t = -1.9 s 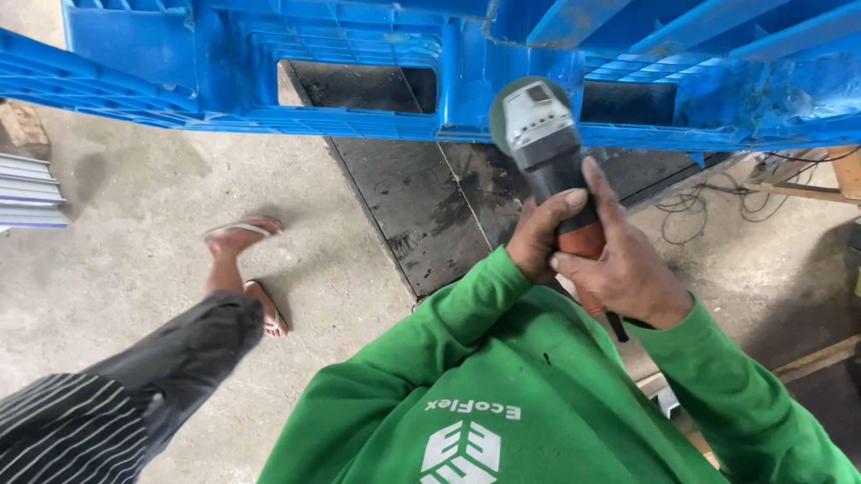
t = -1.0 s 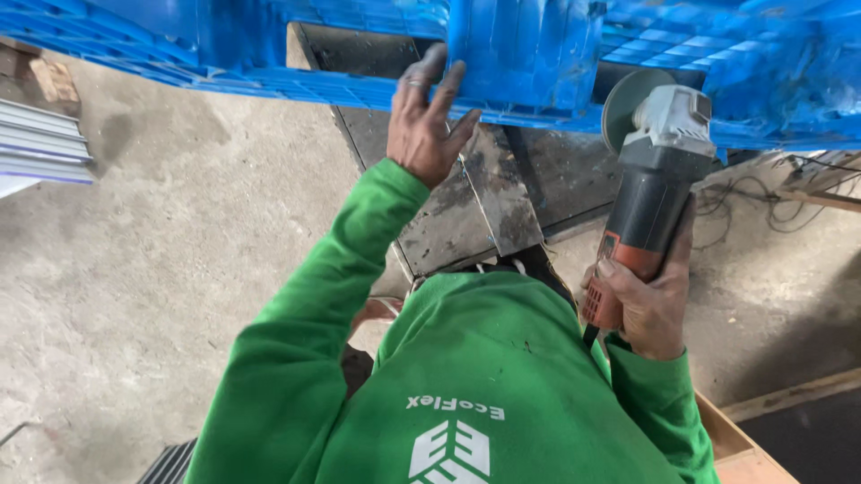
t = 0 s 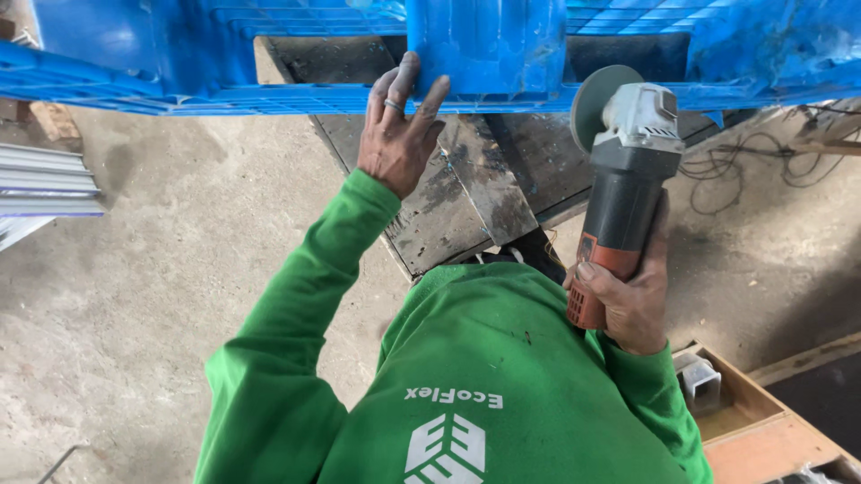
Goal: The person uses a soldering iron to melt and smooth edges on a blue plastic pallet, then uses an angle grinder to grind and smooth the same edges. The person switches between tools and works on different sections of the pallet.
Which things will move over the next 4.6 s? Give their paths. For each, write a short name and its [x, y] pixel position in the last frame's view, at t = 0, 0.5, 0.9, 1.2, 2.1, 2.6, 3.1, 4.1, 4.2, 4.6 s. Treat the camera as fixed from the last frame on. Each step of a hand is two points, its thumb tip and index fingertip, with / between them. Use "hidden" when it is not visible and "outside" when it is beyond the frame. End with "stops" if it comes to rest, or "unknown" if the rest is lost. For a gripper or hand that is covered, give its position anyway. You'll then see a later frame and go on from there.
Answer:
angle grinder with black and orange body: [624, 192] [604, 197] [585, 196] [576, 186] [592, 156] [596, 135] [574, 165] [592, 158] [587, 156] [584, 189]
left hand: [441, 124]/[448, 80] [529, 214]/[530, 201] [607, 231]/[611, 220] [604, 213]/[611, 209] [613, 176]/[625, 180] [617, 161]/[632, 166] [605, 173]/[622, 182] [624, 171]/[632, 181] [621, 169]/[632, 180] [627, 167]/[640, 181]
right hand: [582, 269]/[660, 192] [569, 271]/[640, 192] [561, 278]/[621, 198] [569, 273]/[617, 180] [584, 241]/[632, 141] [591, 230]/[633, 125] [585, 249]/[613, 140] [597, 244]/[631, 138] [597, 243]/[627, 140] [595, 250]/[612, 155]

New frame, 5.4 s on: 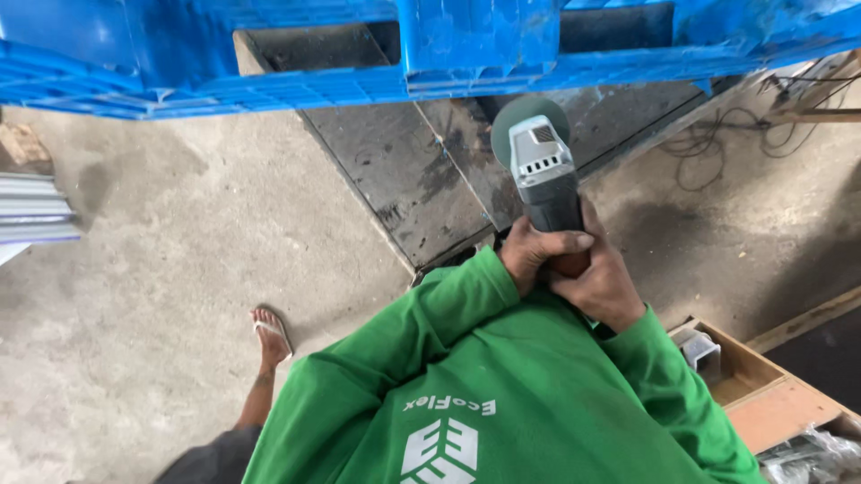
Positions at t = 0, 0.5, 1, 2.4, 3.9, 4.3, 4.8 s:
angle grinder with black and orange body: [549, 195] [463, 202] [571, 219] [764, 127] outside outside outside
left hand: [579, 240]/[580, 213] [500, 231]/[504, 218] [597, 278]/[594, 245] [778, 183]/[757, 148] outside outside outside
right hand: [553, 278]/[581, 194] [487, 271]/[496, 188] [544, 298]/[594, 230] [748, 193]/[783, 117] outside outside outside

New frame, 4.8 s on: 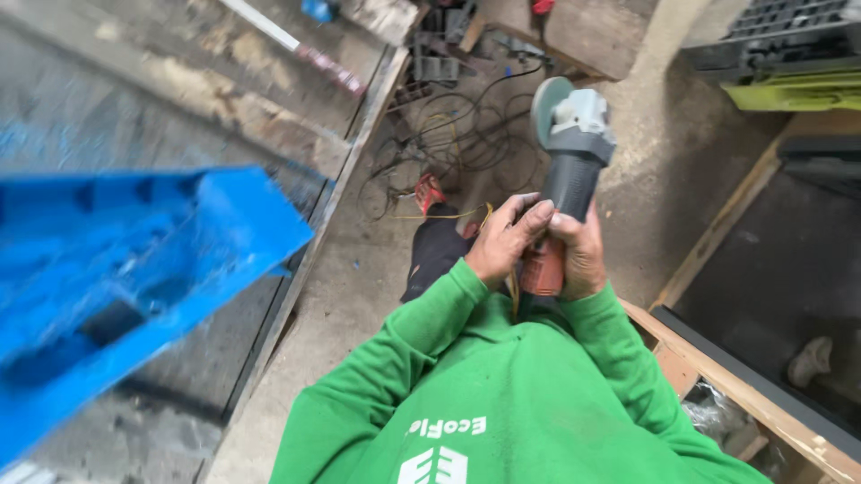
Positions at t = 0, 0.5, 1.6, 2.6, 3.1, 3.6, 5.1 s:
angle grinder with black and orange body: [569, 181] [566, 128] [673, 9] [672, 2] outside outside outside
soldering iron with green and black handle: hidden hidden hidden hidden hidden outside [441, 73]
left hand: [545, 210]/[543, 200] [596, 142]/[587, 143] outside outside/[667, 8] outside outside [405, 193]/[388, 174]
right hand: [557, 219]/[560, 187] [553, 155]/[581, 108] [657, 6]/outside [652, 5]/outside [676, 2]/outside outside [456, 108]/[456, 89]

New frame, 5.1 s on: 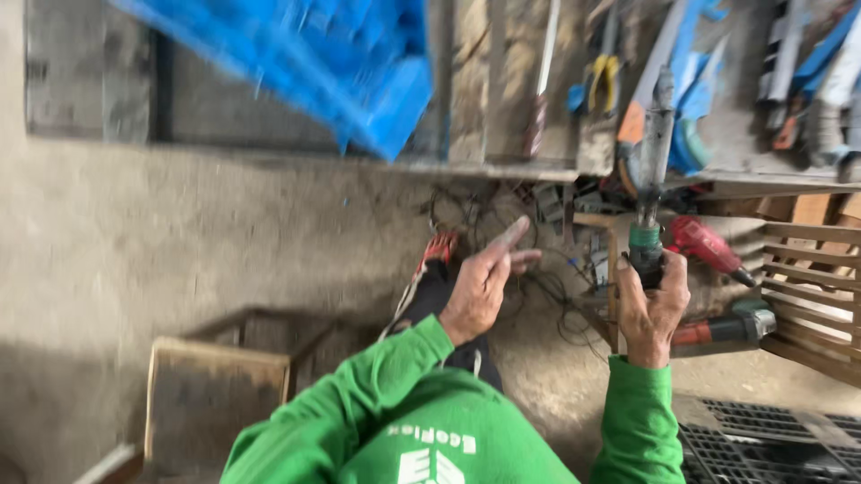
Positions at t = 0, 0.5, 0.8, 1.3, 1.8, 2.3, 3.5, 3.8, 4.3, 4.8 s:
soldering iron with green and black handle: [647, 222] [462, 304] [348, 266] [280, 221] [264, 175] [244, 162] [239, 153] [240, 150] [227, 149] [236, 153]
left hand: [508, 256]/[520, 223] [231, 212]/[220, 193] [130, 123]/[119, 101] [157, 76]/[162, 64] outside outside outside outside outside outside
right hand: [626, 267]/[647, 257] [442, 350]/[458, 330] [318, 311]/[343, 290] [235, 252]/[260, 232] [217, 210]/[229, 186] [196, 189]/[215, 162] [184, 180]/[207, 156] [187, 182]/[212, 153] [174, 177]/[199, 154] [178, 183]/[206, 160]

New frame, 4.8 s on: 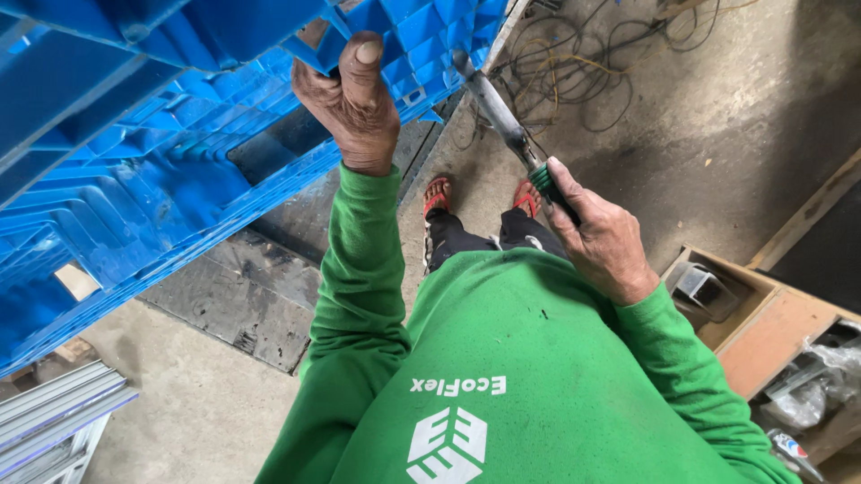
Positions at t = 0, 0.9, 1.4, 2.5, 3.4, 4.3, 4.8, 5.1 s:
soldering iron with green and black handle: [530, 159] [533, 160] [533, 168] [534, 169] [564, 204] [515, 165] [512, 153] [518, 151]
left hand: [369, 43]/[371, 57] [412, 69]/[413, 65] [406, 68]/[412, 70] [424, 81]/[412, 75] [421, 88]/[401, 85] [432, 92]/[420, 96] [434, 157]/[435, 141] [438, 142]/[443, 118]
right hand: [548, 211]/[555, 162] [547, 209]/[555, 158] [545, 221]/[558, 172] [554, 223]/[555, 171] [572, 276]/[572, 231] [565, 198]/[533, 208] [552, 218]/[537, 159] [551, 212]/[539, 158]

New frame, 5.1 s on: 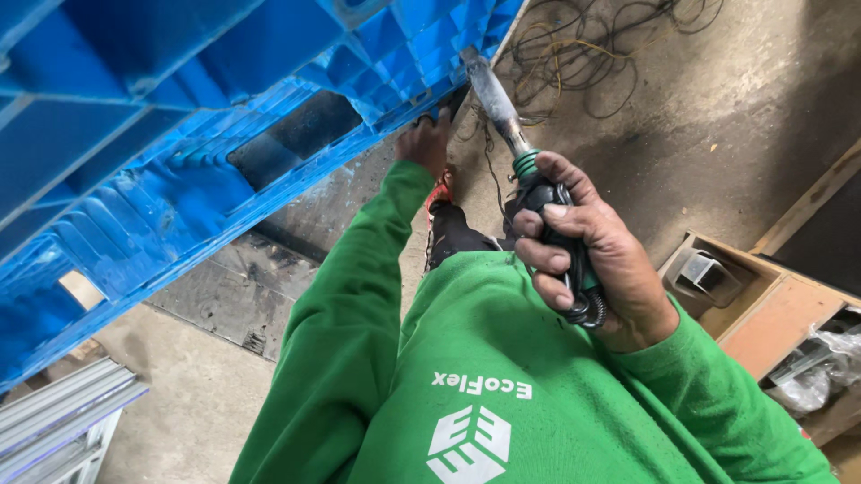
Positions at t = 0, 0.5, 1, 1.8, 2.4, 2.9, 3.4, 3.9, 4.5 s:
soldering iron with green and black handle: [521, 148] [527, 135] [521, 111] [515, 140] [521, 150] [541, 172] [535, 167] [519, 150] [525, 145]
left hand: [440, 133]/[445, 108] [441, 142]/[437, 140] [527, 47]/[548, 38] [516, 167]/[574, 167] [527, 178]/[584, 192] [547, 210]/[563, 236] [544, 196]/[555, 215] [529, 181]/[540, 197] [535, 178]/[547, 198]
right hand: [554, 211]/[543, 155] [559, 197]/[542, 148] [552, 184]/[534, 140] [545, 194]/[528, 158] [548, 207]/[534, 164] [577, 236]/[558, 194] [571, 221]/[553, 180] [556, 200]/[539, 160] [560, 199]/[547, 159]

